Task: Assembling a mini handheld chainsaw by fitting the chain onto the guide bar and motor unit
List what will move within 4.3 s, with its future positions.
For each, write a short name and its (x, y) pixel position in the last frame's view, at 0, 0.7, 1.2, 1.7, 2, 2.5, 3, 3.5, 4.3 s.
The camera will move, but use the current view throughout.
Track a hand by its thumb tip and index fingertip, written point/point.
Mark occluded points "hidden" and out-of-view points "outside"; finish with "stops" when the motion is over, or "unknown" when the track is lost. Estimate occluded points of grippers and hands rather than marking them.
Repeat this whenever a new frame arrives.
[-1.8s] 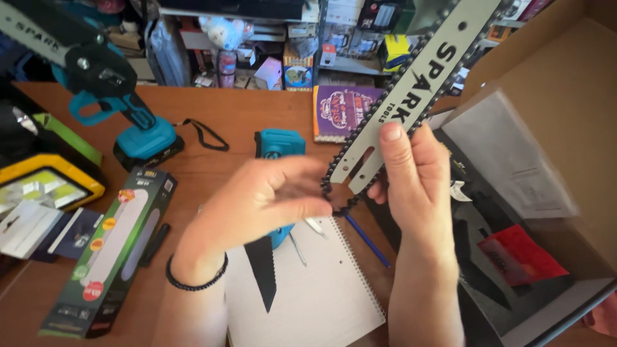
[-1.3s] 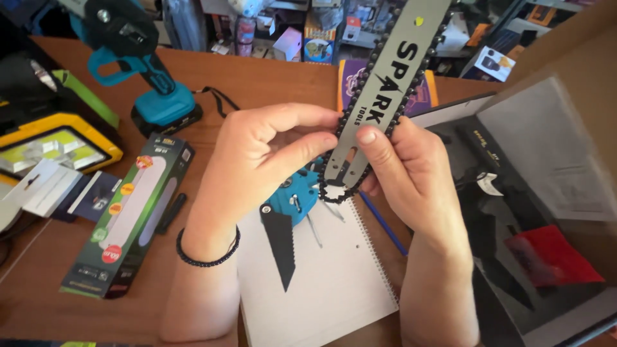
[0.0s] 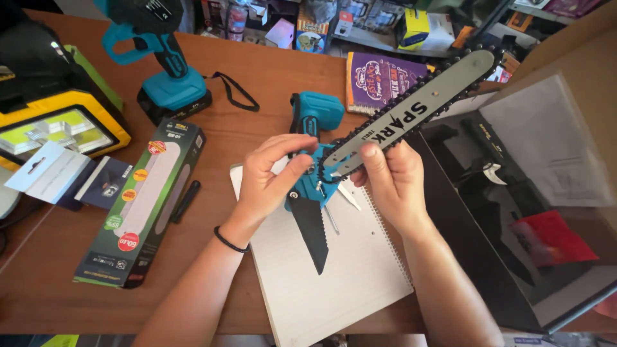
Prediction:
grey SPARK guide bar with chain: (410, 113) (404, 119) (370, 154) (358, 220) (359, 223) (360, 223) (360, 227) (359, 222) (355, 228)
left hand: (311, 157)/(315, 140) (322, 172)/(319, 156) (296, 150)/(301, 145) (291, 151)/(304, 153) (292, 152)/(308, 155) (302, 158)/(310, 158) (311, 165)/(313, 156) (309, 163)/(308, 153) (310, 169)/(311, 152)
right hand: (372, 148)/(361, 162) (352, 153)/(342, 158) (330, 155)/(317, 141) (337, 196)/(326, 179) (352, 199)/(331, 184) (356, 204)/(333, 189) (356, 208)/(332, 192) (354, 205)/(335, 192) (353, 208)/(348, 206)

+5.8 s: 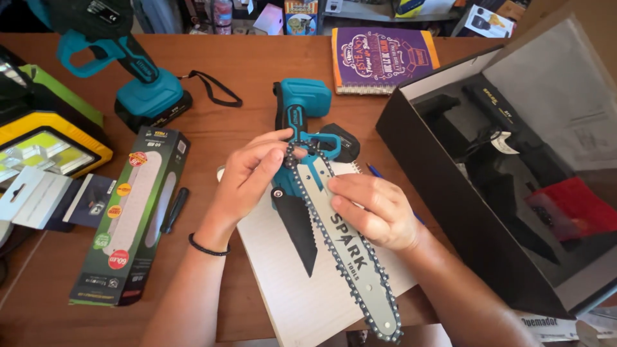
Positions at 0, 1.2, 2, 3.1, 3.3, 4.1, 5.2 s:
grey SPARK guide bar with chain: (345, 243) (341, 227) (337, 231) (352, 218) (350, 219) (351, 219) (331, 237)
left hand: (280, 153)/(299, 157) (282, 147)/(274, 147) (281, 153)/(284, 148) (281, 158)/(284, 151) (279, 159)/(278, 157) (311, 257)/(288, 196) (279, 189)/(301, 162)
right hand: (343, 218)/(328, 200) (329, 205)/(314, 189) (326, 208)/(312, 194) (333, 194)/(320, 187) (332, 198)/(319, 189) (334, 200)/(317, 186) (333, 218)/(317, 203)

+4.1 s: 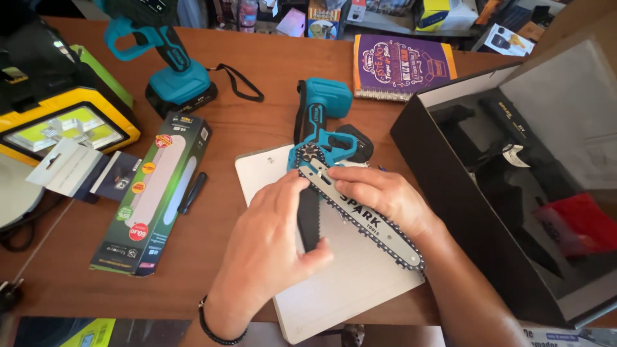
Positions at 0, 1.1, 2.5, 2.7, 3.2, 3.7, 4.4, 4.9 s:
grey SPARK guide bar with chain: (361, 212) (341, 225) (333, 228) (336, 228) (335, 227) stops
left hand: (321, 241)/(305, 182) (297, 176)/(319, 154) (294, 174)/(321, 157) (296, 174)/(320, 162) (294, 172)/(315, 159) (294, 172)/(306, 162) (295, 173)/(309, 171) (294, 172)/(307, 171)
right hand: (346, 192)/(331, 178) (345, 206)/(331, 192) (334, 240)/(323, 191) (343, 235)/(328, 192) (335, 204)/(334, 182) (333, 205)/(333, 189) (336, 199)/(332, 191) (341, 196)/(333, 190)

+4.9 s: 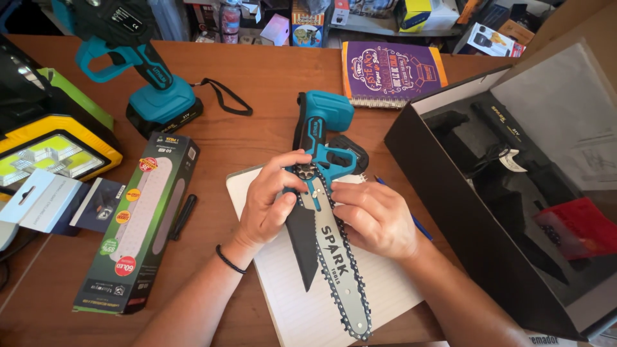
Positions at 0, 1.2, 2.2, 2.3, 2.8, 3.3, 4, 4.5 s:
right hand: (342, 216)/(334, 211) (336, 212)/(329, 208) (348, 247)/(344, 226) (349, 247)/(344, 228) (344, 241)/(338, 222) (339, 213)/(335, 202) (333, 201)/(331, 198) (332, 200)/(328, 195)

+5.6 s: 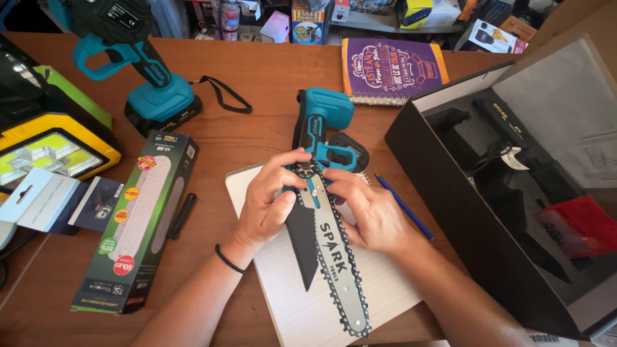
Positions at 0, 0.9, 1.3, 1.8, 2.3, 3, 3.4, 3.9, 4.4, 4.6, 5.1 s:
black plastic sprocket cover: (350, 152) (350, 152) (350, 152) (350, 152) (350, 152) (346, 151) (351, 153) (360, 148) (378, 139) (365, 146) (331, 166)
right hand: (331, 220)/(324, 188) (338, 231)/(330, 188) (341, 207)/(335, 176) (362, 172)/(362, 167) (336, 203)/(346, 193) (345, 175)/(353, 145) (345, 173)/(357, 157) (350, 168)/(367, 150) (373, 156)/(390, 126) (367, 166)/(377, 128) (356, 180)/(336, 161)

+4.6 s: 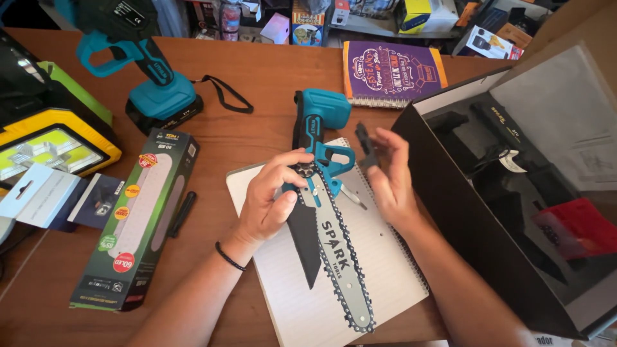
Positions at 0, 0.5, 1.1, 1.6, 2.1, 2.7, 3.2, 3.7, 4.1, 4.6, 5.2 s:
black plastic sprocket cover: (367, 148) (334, 167) (325, 160) (324, 160) (340, 160) (325, 169) (321, 169) (319, 167) (308, 174) stops
left hand: (295, 193)/(304, 189) (294, 193)/(301, 186) (293, 193)/(301, 185) (292, 193)/(301, 186) (295, 193)/(302, 185) (286, 180)/(301, 181) (291, 180)/(302, 181) (293, 179)/(302, 181) (291, 176)/(291, 182) (297, 181)/(293, 180) (299, 184)/(291, 167)
right hand: (367, 168)/(377, 131) (356, 183)/(336, 163) (340, 187)/(330, 170) (344, 184)/(330, 168) (378, 169)/(367, 159) (352, 183)/(343, 177) (352, 183)/(337, 172) (358, 176)/(346, 169) (343, 185)/(331, 179) (339, 190)/(326, 185) (338, 188)/(324, 185)

